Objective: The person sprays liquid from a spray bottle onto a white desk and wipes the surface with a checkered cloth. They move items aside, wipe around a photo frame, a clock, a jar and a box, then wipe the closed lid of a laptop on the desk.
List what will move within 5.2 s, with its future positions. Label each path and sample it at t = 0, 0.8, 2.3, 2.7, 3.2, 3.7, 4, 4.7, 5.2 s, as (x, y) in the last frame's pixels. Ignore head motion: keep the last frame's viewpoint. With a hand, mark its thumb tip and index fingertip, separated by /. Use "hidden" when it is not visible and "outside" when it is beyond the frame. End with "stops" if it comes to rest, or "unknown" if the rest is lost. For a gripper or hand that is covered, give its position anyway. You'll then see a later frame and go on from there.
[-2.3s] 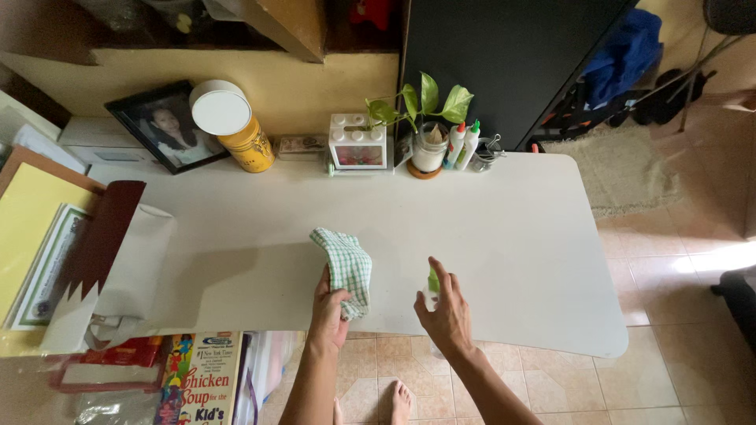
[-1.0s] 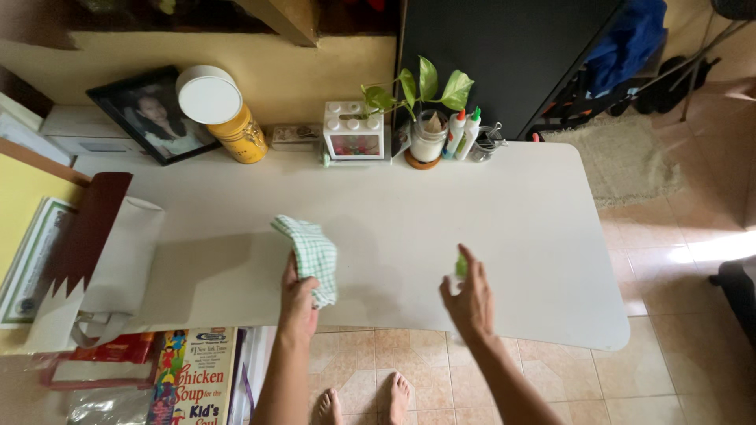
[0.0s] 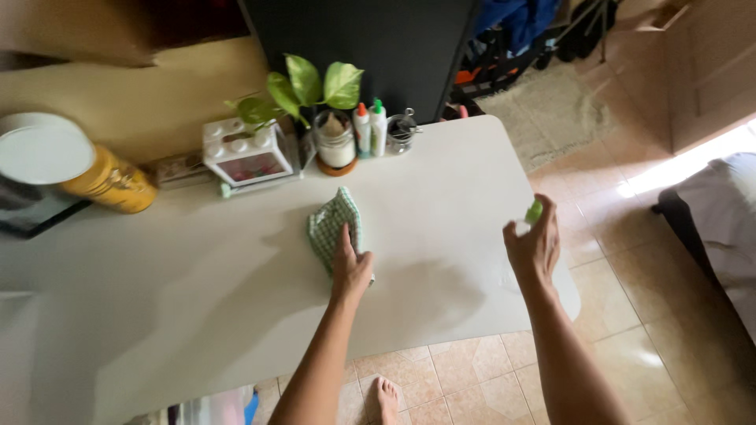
green checkered cloth: (334, 230) (226, 300) (555, 254) (437, 255) (356, 227) (441, 201) (439, 205) (517, 236) (484, 150)
clear spray bottle with green nozzle: (527, 228) (473, 324) (609, 294) (552, 255) (454, 263) (477, 262) (477, 262) (357, 255) (293, 240)
left hand: (366, 250)/(344, 219) (266, 330)/(236, 297) (573, 296)/(585, 263) (460, 298)/(453, 259) (393, 250)/(373, 218) (427, 222)/(427, 206) (409, 254)/(423, 223) (372, 262)/(347, 245) (329, 252)/(273, 261)
right hand: (515, 224)/(541, 194) (455, 316)/(487, 284) (593, 274)/(650, 255) (540, 244)/(587, 218) (435, 273)/(450, 247) (500, 256)/(469, 231) (483, 202)/(463, 199) (501, 245)/(518, 212) (465, 152)/(475, 126)

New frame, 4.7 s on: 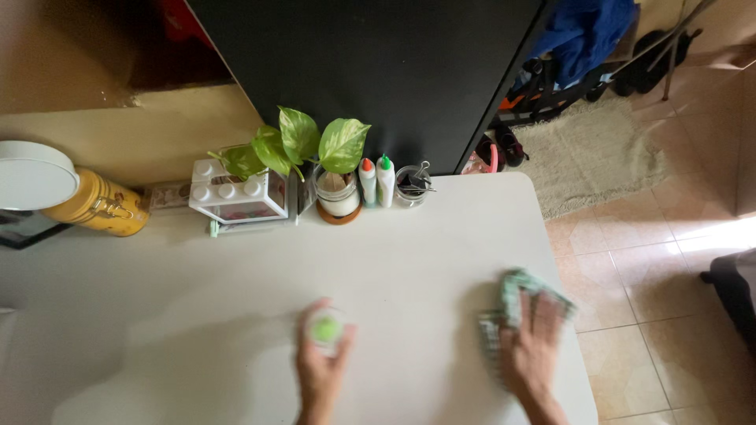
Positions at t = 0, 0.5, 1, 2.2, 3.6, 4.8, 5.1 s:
green checkered cloth: (523, 316) (500, 203) (488, 250) (411, 214) (428, 281) (424, 236) (418, 198)
clear spray bottle with green nozzle: (325, 329) (258, 292) stops
small glass jar of metal tools: (412, 185) (412, 185) (412, 177) (462, 176) (490, 209) stops
glue bottle with red cap: (367, 183) (367, 183) (367, 183) (367, 183) (422, 196) (505, 250) (505, 250)
glue bottle with green cap: (385, 182) (385, 182) (385, 182) (385, 182) (441, 201) (536, 255) (536, 255)
left hand: (349, 329)/(323, 306) (301, 314)/(237, 319) (424, 199)/(428, 165) (447, 185)/(449, 161) (409, 199)/(415, 180) (370, 225)/(331, 209) (338, 221)/(320, 195)
right hand: (505, 320)/(529, 285) (479, 201)/(494, 172) (466, 270)/(476, 233) (404, 245)/(418, 206) (432, 207)/(441, 186) (404, 245)/(417, 219) (404, 207)/(412, 180)

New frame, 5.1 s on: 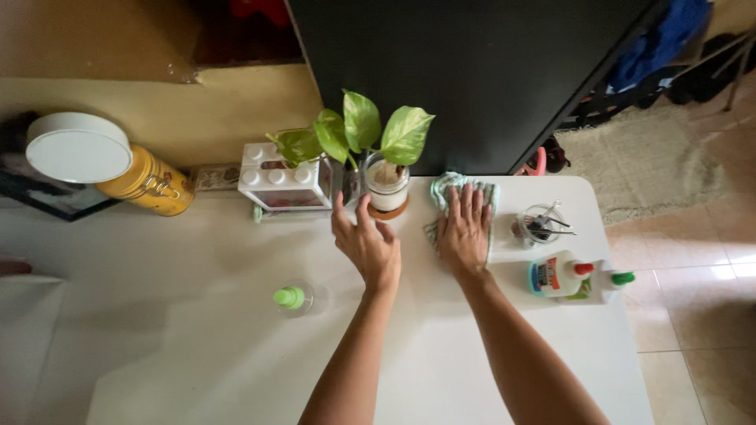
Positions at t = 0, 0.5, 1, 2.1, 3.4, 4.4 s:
green checkered cloth: (462, 207) (462, 210) (448, 237) (464, 202) (504, 326) (482, 351)
clear spray bottle with green nozzle: (299, 297) (299, 297) (299, 297) (299, 297) (299, 297) (371, 265)
small photo in clear sleeve: (351, 189) (390, 301) (353, 345) (337, 336) stops
glass candle jar with wooden base: (386, 188) (386, 188) (386, 188) (393, 187) (426, 217) (431, 204)
left hand: (377, 223)/(363, 196) (373, 300)/(374, 287) (398, 372)/(394, 355) (414, 206)/(370, 183) (443, 230)/(401, 206) (393, 277)/(364, 245)
right hand: (443, 213)/(455, 186) (443, 221)/(451, 192) (433, 251)/(434, 218) (447, 211)/(454, 185) (503, 353)/(485, 325) (483, 367)/(472, 335)

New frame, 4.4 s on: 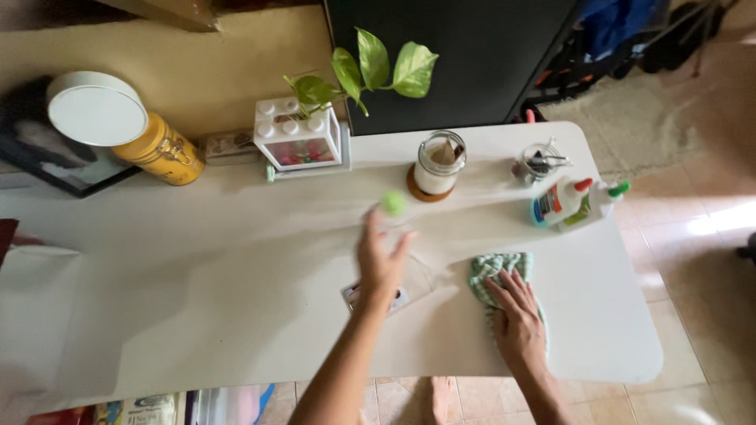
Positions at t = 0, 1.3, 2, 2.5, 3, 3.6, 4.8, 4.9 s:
green checkered cloth: (504, 287) (351, 292) (329, 253) (331, 250) (332, 190) (283, 221) (347, 274) (348, 274)
clear spray bottle with green nozzle: (391, 217) (476, 209) stops
white brick-shaped planter with plant on tray: (299, 137) (299, 137) (302, 143) (268, 202) (174, 223) (177, 219) (288, 138) (288, 138)
small mint-green pen-like item: (269, 172) (269, 172) (272, 178) (240, 239) (159, 266) (167, 261) (276, 177) (278, 178)
left hand: (411, 233)/(380, 205) (279, 213)/(276, 201) (269, 173)/(278, 171) (236, 234)/(245, 226) (152, 263)/(158, 254) (157, 261)/(163, 251) (262, 172)/(274, 171) (261, 173)/(263, 172)
right hand: (505, 308)/(491, 280) (351, 318)/(334, 293) (326, 273)/(311, 247) (328, 272)/(312, 245) (313, 196)/(320, 166) (275, 248)/(256, 219) (338, 305)/(330, 268) (340, 306)/(331, 268)

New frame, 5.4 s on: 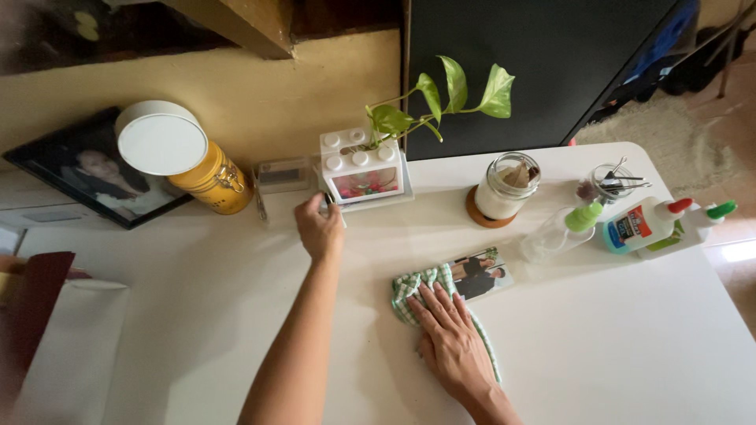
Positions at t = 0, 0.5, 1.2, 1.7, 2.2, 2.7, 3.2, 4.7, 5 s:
green checkered cloth: (432, 301) (434, 300) (433, 301) (438, 303) (350, 330) (313, 230) (339, 345) (247, 265) (256, 284)
white packet in clear wrapper: (260, 203) (260, 203) (260, 203) (260, 203) (246, 215) (61, 381) (102, 340) (88, 293) (77, 283)
left hand: (333, 202)/(320, 194) (321, 189)/(312, 184) (361, 207)/(309, 186) (331, 207)/(304, 191) (261, 240)/(247, 227) (83, 409)/(71, 395) (140, 345)/(137, 333) (191, 290)/(183, 278) (194, 284)/(179, 269)
right hand: (425, 337)/(412, 296) (427, 336)/(414, 296) (428, 338)/(415, 296) (430, 337)/(417, 296) (356, 361)/(335, 330) (309, 245)/(305, 216) (359, 407)/(343, 371) (244, 284)/(241, 256) (274, 240)/(262, 226)

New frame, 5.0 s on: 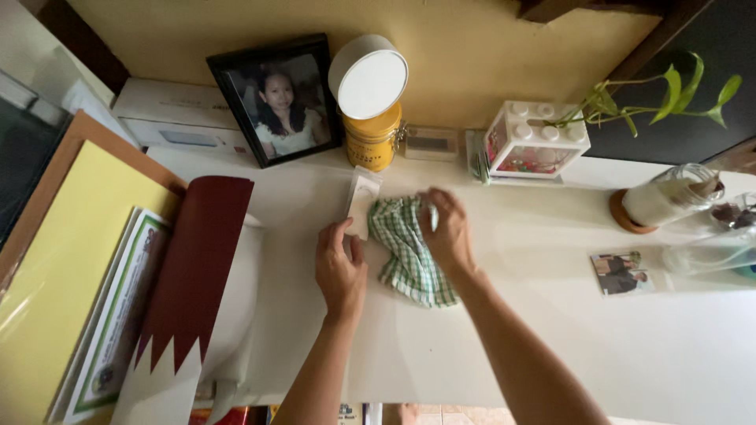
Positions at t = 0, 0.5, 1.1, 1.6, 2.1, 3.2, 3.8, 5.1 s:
green checkered cloth: (409, 250) (429, 261) (417, 235) (430, 246) (431, 234) (487, 311) stops
clear spray bottle with green nozzle: (711, 256) (711, 256) (711, 256) (711, 256) (711, 256) (711, 256) (711, 256) outside
white packet in clear wrapper: (361, 204) (366, 207) (366, 207) (366, 207) (366, 207) (366, 207) (366, 207) (378, 217)
small translucent plastic box: (430, 144) (429, 150) (427, 161) (549, 247) (568, 257) stops
yellow canister with round white top: (372, 137) (372, 137) (372, 137) (372, 137) (372, 137) (410, 166) (511, 214) (533, 221)
left hand: (355, 236)/(348, 218) (416, 226)/(408, 216) (452, 241)/(422, 206) (459, 257)/(439, 218) (397, 180)/(340, 148) (429, 178)/(382, 130) (521, 229)/(479, 177) (393, 239)/(382, 210)
right hand: (424, 211)/(418, 194) (438, 178)/(444, 126) (434, 185)/(449, 146) (538, 271)/(579, 233) (409, 238)/(420, 207) (456, 289)/(485, 249) (495, 188)/(575, 136) outside

